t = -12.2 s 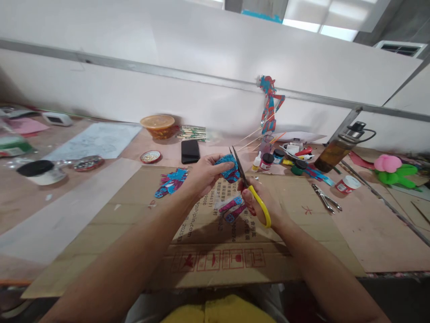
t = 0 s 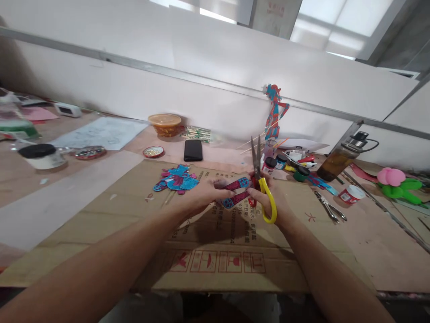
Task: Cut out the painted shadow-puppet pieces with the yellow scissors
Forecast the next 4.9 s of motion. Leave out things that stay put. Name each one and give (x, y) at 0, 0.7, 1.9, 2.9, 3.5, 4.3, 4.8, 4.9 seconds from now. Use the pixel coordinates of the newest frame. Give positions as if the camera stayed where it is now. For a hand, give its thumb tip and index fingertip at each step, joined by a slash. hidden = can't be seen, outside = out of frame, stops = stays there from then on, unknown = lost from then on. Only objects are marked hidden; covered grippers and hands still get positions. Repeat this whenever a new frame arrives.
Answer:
yellow-handled scissors: (260, 179) (244, 193) stops
sheet with two magenta and blue puppet limbs: (236, 191) (213, 162) (216, 169) stops
left hand: (238, 196)/(235, 189) (225, 168)/(217, 163) (231, 175)/(223, 171) (230, 172)/(221, 171) (231, 171)/(223, 169) stops
right hand: (243, 190)/(243, 172) (232, 197)/(232, 195) (231, 199)/(232, 203) (232, 200)/(232, 204) stops

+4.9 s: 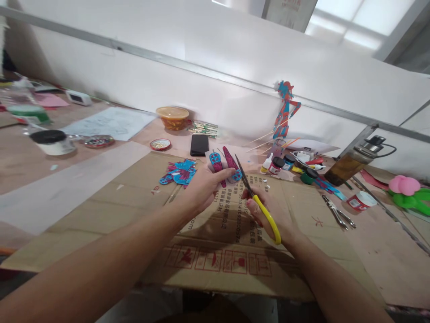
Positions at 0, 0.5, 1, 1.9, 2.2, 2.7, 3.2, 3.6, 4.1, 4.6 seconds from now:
sheet with two magenta and blue puppet limbs: (224, 167) (225, 167) (226, 167) (226, 167) (228, 170) (228, 170) (226, 171) (229, 176) stops

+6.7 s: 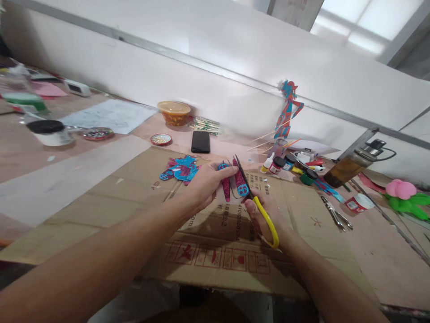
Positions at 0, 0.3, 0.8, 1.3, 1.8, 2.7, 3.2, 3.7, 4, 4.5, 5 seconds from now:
yellow-handled scissors: (252, 196) (252, 196) (252, 196) (253, 196) (253, 196) (272, 183) (280, 182) (287, 181) (291, 180) (276, 181) (275, 182)
sheet with two magenta and blue puppet limbs: (232, 180) (232, 181) (232, 180) (232, 180) (230, 180) (238, 199) (245, 194) (255, 179) (261, 170) (256, 143) (255, 151)
left hand: (243, 169)/(239, 170) (245, 170)/(239, 171) (244, 170)/(238, 172) (244, 170)/(237, 174) (244, 171)/(236, 174) (252, 194)/(246, 197) (247, 200)/(242, 192) (253, 183)/(251, 182) (276, 182)/(269, 182) (263, 148)/(267, 151) (262, 156)/(264, 159)
right hand: (239, 198)/(239, 206) (239, 197)/(244, 208) (239, 198)/(246, 209) (238, 198)/(243, 211) (239, 197)/(243, 205) (252, 181)/(250, 183) unknown

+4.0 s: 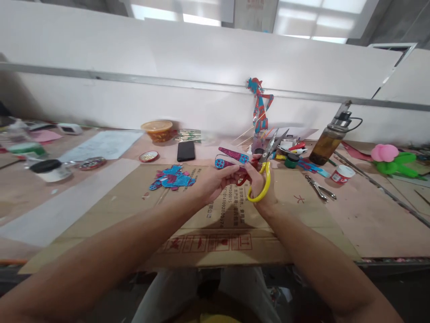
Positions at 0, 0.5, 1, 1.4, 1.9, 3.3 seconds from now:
yellow-handled scissors: (263, 164) (245, 167) stops
sheet with two magenta and blue puppet limbs: (232, 161) (220, 137) (223, 145) (222, 147) (222, 146) (219, 143)
left hand: (244, 167)/(240, 170) (229, 141)/(230, 142) (232, 148)/(231, 150) (232, 148)/(231, 150) (235, 147)/(230, 151) (234, 143)/(228, 150)
right hand: (245, 159)/(247, 161) (231, 164)/(234, 168) (231, 165)/(229, 167) (229, 166)/(229, 167) (228, 167)/(229, 167) (226, 169)/(230, 170)

